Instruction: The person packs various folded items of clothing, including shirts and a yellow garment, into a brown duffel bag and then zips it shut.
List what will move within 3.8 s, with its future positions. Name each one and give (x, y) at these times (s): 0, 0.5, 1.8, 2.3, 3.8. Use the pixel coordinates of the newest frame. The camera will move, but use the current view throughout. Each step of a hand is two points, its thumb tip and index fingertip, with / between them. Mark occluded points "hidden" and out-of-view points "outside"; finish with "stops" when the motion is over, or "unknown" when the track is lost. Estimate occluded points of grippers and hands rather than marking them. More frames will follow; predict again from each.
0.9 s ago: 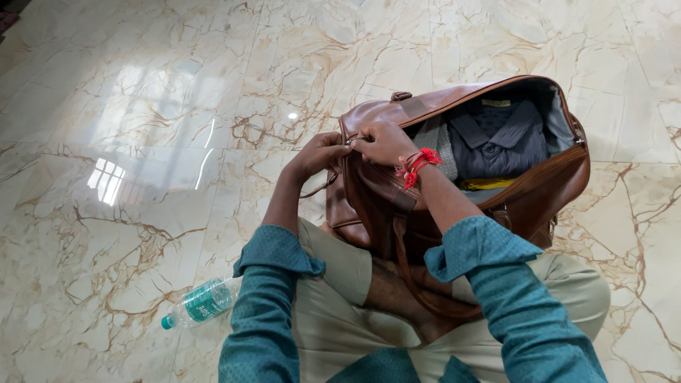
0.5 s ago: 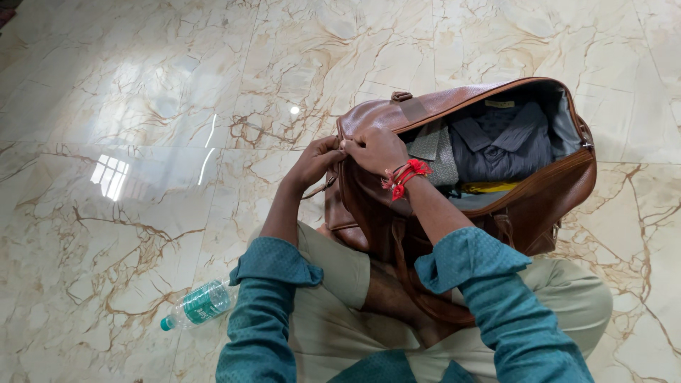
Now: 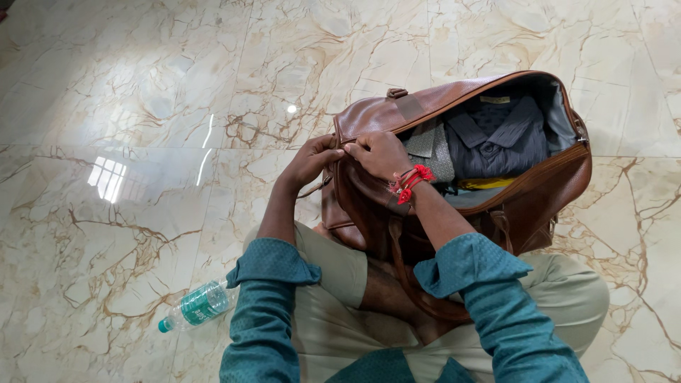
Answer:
left hand: (341, 153)/(339, 157) (342, 152)/(333, 157) (372, 140)/(375, 135) (390, 149)/(385, 136) (367, 174)/(365, 149)
right hand: (347, 146)/(359, 152) (363, 148)/(375, 152) (387, 137)/(392, 141) (403, 139)/(409, 143) (589, 170)/(589, 178)

